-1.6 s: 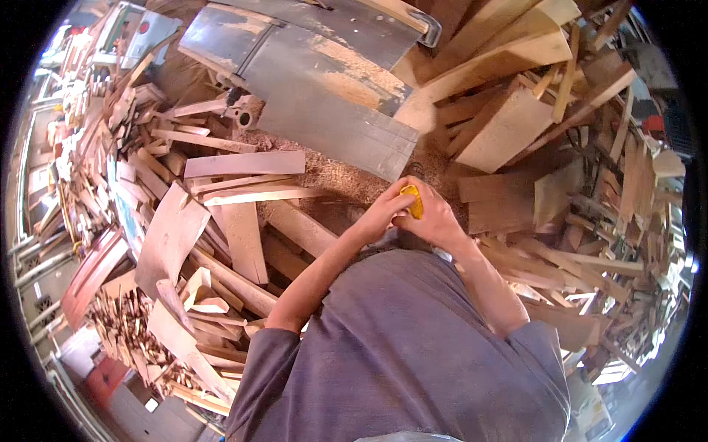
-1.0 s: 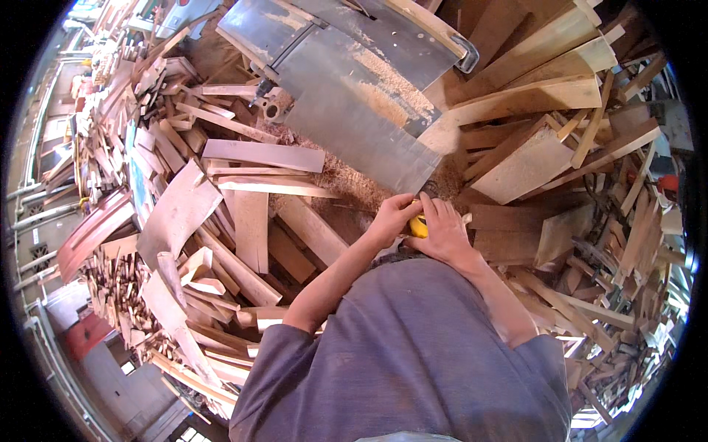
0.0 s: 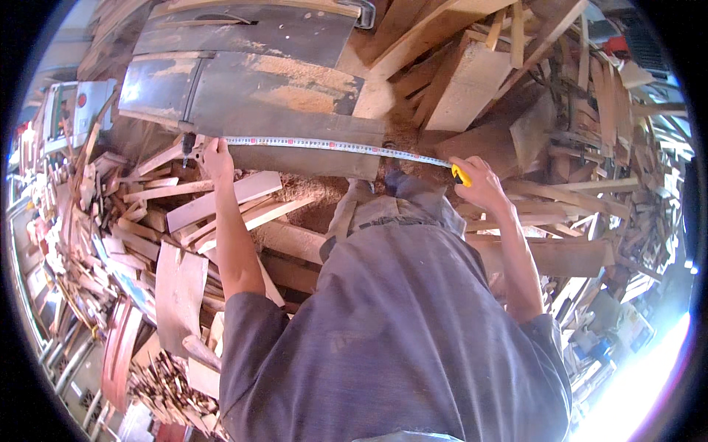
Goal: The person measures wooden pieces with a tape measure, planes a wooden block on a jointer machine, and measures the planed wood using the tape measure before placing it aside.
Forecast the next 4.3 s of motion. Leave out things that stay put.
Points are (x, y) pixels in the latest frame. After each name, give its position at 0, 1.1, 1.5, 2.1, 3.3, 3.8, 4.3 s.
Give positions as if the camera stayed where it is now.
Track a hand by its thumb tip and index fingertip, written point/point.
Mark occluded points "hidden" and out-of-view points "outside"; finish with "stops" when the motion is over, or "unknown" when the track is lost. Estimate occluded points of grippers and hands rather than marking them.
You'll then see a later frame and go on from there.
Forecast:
yellow tape measure: (460, 175) (459, 186) (479, 239) (472, 229) hidden hidden hidden
wide grey weathered plank: (304, 144) (304, 144) (306, 142) (300, 138) (372, 102) (474, 106) (454, 146)
left hand: (223, 137)/(220, 139) (290, 165)/(277, 161) (305, 146)/(306, 140) (291, 135)/(283, 135) (357, 79)/(388, 80) (447, 68)/(484, 89) (480, 141)/(490, 137)
right hand: (461, 186)/(454, 157) (454, 193)/(462, 160) (466, 235)/(468, 211) (468, 231)/(461, 210) (428, 204)/(426, 194) (504, 244)/(484, 201) (479, 200)/(498, 185)

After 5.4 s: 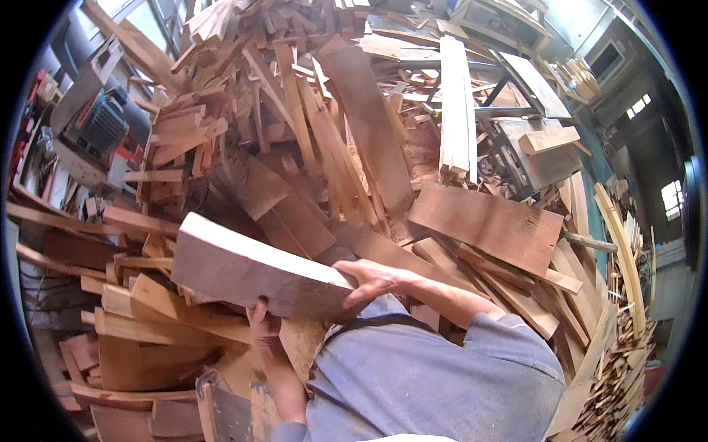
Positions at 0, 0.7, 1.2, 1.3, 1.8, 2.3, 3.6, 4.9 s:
wide grey weathered plank: (265, 272) (374, 206) (385, 204) (387, 197) hidden hidden hidden hidden
left hand: (263, 299)/(256, 275) (303, 287)/(300, 291) (310, 312)/(304, 316) (312, 311)/(307, 316) (293, 330)/(290, 336) (308, 310)/(303, 313) (417, 303)/(420, 297) (484, 382)/(488, 369)
right hand: (345, 303)/(333, 273) (387, 222)/(389, 227) (396, 216)/(395, 223) (396, 210)/(394, 216) (428, 111)/(424, 121) (392, 253)/(395, 257) (281, 305)/(278, 304) (318, 336)/(311, 333)

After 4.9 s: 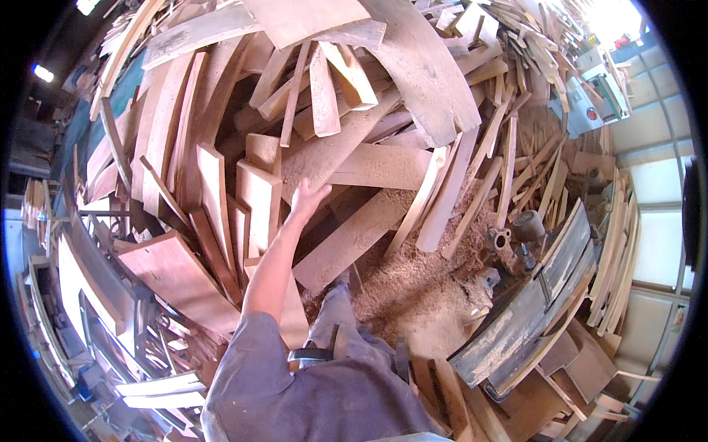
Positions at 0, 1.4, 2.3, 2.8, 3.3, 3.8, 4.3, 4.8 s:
yellowish wooden block: (350, 75) (362, 81) (358, 236) (368, 252) (421, 293) (465, 339) (474, 353) (465, 345)
left hand: (330, 187)/(312, 182) (369, 102)/(358, 102) (351, 290)/(354, 283) (358, 238)/(356, 234) (407, 261)/(421, 265) (473, 324)/(475, 324) (481, 353)/(478, 345) (471, 353)/(473, 327)
right hand: (403, 370)/(405, 369) (393, 391)/(394, 391) (377, 273)/(367, 270) (391, 299)/(398, 280) (408, 363)/(431, 347) (383, 413)/(384, 409) (390, 414)/(393, 407) (356, 409)/(363, 400)

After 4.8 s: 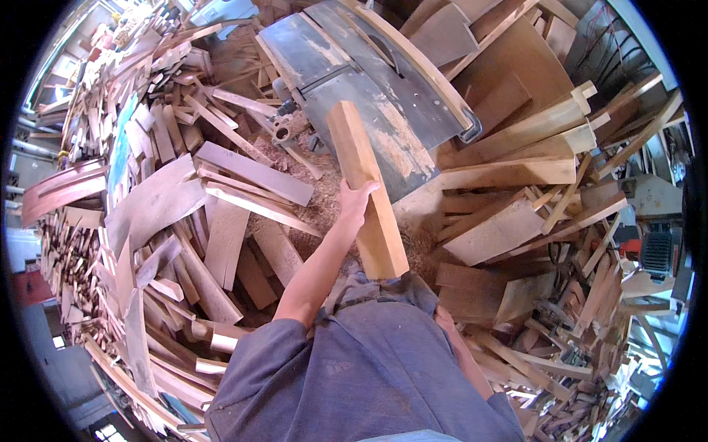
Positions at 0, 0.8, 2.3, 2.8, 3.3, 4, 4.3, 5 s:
yellow tape measure: hidden hidden (372, 280) (402, 279) (409, 291) (451, 310) (427, 279) (420, 283)
yellowish wooden block: (367, 188) (383, 188) stops
left hand: (376, 183)/(353, 174) (397, 241)/(384, 233) (369, 260)/(380, 270) (387, 266)/(393, 269) (400, 292)/(392, 286) (320, 152)/(312, 157) (377, 231)/(371, 228) (389, 242)/(387, 240)
right hand: (434, 316)/(429, 304) (436, 315)/(436, 316) (390, 291)/(401, 264) (400, 288)/(402, 271) (400, 296)/(397, 282) (443, 325)/(450, 298) (418, 286)/(428, 266) (411, 290)/(422, 270)

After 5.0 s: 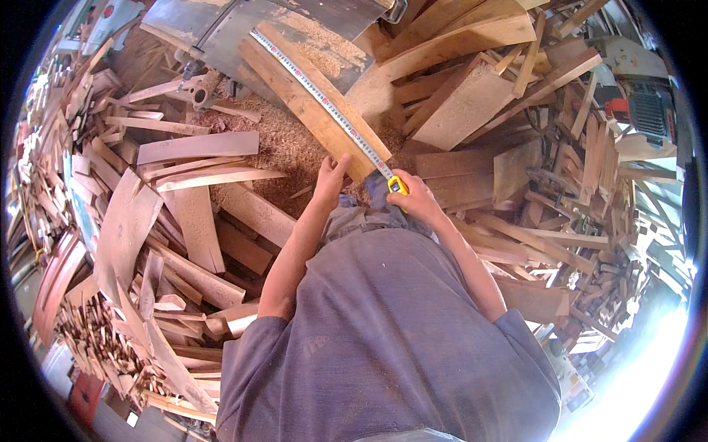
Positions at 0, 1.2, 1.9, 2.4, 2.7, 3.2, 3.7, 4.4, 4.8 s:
yellow tape measure: (397, 187) (444, 193) (446, 213) (443, 213) (446, 214) (450, 222) (455, 230) (452, 229) (447, 216)
yellowish wooden block: (315, 102) (245, 140) (232, 151) (237, 150) (242, 145) (271, 127) (292, 119) (308, 119) (310, 120)
left hand: (347, 154)/(345, 153) (270, 173)/(295, 157) (266, 183)/(275, 166) (270, 190)/(282, 170) (270, 187)/(285, 172) (277, 172)/(310, 158) (300, 166)/(328, 160) (327, 162)/(329, 162) (332, 162)/(332, 163)
right hand: (390, 197)/(395, 171) (444, 195)/(443, 178) (442, 212)/(444, 197) (439, 214)/(440, 202) (439, 214)/(438, 203) (446, 228)/(441, 217) (444, 232)/(442, 214) (441, 237)/(438, 219) (437, 228)/(434, 206)

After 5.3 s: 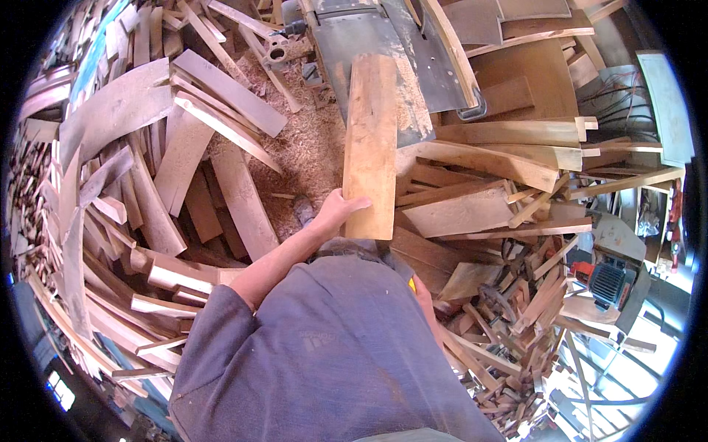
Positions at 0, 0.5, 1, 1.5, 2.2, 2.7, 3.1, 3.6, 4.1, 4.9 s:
yellowish wooden block: (372, 146) (380, 132) (395, 131) (400, 132) (380, 77) (380, 76) (378, 68) (371, 48) (365, 32) (352, 1)
left hand: (371, 199)/(366, 194) (379, 213)/(358, 193) (402, 214)/(377, 192) (341, 211)/(326, 204) (306, 284)/(295, 287) (295, 248)/(288, 253) (301, 254)/(293, 261) (302, 226)/(292, 234) (303, 228)/(293, 236) (298, 234)/(288, 244)
right hand: (404, 289)/(406, 272) (404, 280)/(407, 265) (396, 190)/(421, 166) (403, 160)/(417, 122) (379, 101)/(386, 69) (384, 125)/(393, 88) (380, 115)/(388, 79) (375, 94)/(382, 59) (369, 73)/(376, 40) (354, 25)/outside

